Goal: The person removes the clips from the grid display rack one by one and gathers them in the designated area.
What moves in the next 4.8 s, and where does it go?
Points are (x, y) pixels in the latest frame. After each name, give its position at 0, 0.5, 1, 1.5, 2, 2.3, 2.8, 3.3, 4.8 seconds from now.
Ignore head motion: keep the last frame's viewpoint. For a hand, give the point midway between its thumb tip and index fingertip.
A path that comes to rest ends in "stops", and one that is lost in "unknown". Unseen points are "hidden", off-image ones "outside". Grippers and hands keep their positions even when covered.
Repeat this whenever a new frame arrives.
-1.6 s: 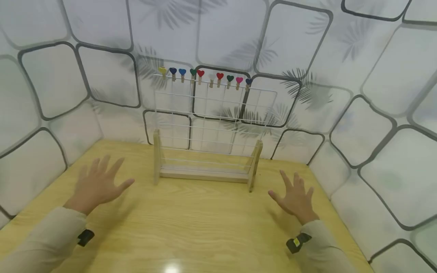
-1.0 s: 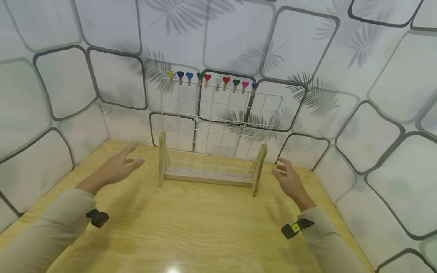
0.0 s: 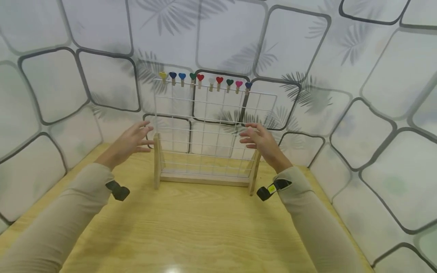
yellow heart clip: (164, 77) (164, 77) (164, 77) (164, 77) (164, 77) (164, 77) hidden hidden (189, 95)
right hand: (245, 126) (232, 109) (212, 94) (194, 82) (180, 74) (171, 70) (160, 75) (163, 77) (191, 92)

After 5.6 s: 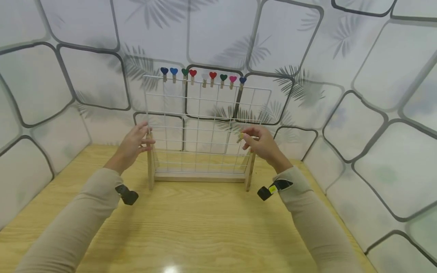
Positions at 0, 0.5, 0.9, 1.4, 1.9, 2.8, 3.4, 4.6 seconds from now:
yellow heart clip: (240, 137) (257, 147) (264, 157) (273, 174) (273, 187) (271, 194) stops
left hand: (147, 124) (147, 124) (150, 126) (151, 130) (148, 130) (153, 131) (152, 130) unknown
right hand: (242, 134) (258, 145) (265, 154) (273, 169) (273, 182) (273, 186) (267, 157) (213, 88)

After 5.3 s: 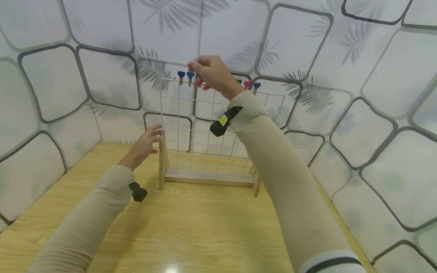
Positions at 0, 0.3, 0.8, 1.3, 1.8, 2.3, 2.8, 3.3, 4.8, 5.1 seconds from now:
navy heart clip: (181, 77) (181, 77) (177, 75) (188, 83) (220, 103) (256, 133) (274, 165) (284, 186) (280, 198) (280, 198)
right hand: (188, 67) (179, 70) (179, 71) (189, 80) (220, 99) (256, 131) (274, 161) (283, 182) (277, 178) (270, 165)

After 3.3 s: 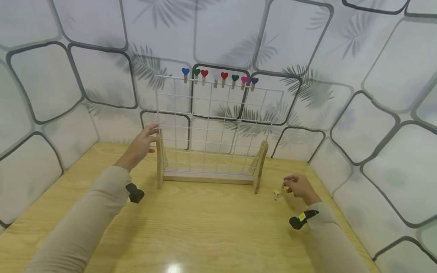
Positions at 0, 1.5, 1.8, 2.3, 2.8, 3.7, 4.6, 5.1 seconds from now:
navy heart clip: (284, 184) (280, 197) stops
blue heart clip: (186, 74) (186, 74) (186, 74) (186, 74) (186, 74) (186, 74) (184, 66) (205, 93)
right hand: (283, 180) (277, 176) (270, 163) (254, 137) (233, 107) (186, 60) (184, 65) (205, 90)

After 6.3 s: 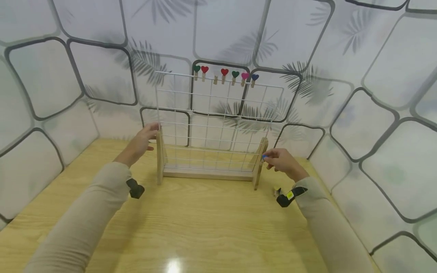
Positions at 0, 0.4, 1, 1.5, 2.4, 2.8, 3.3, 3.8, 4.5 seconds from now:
blue heart clip: (264, 159) (278, 178) (284, 188) (286, 190) stops
right hand: (263, 157) (277, 175) (283, 186) (286, 187) (265, 157) (251, 139) (235, 109) (218, 73) (193, 59)

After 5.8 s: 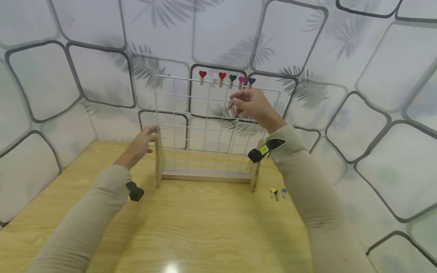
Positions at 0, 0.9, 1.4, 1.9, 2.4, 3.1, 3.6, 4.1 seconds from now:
green heart clip: (231, 104) (268, 152) (286, 175) (290, 190) (289, 193) (288, 194) hidden hidden
right hand: (231, 99) (269, 148) (284, 170) (288, 185) (288, 189) (278, 172) (248, 151) (227, 110)

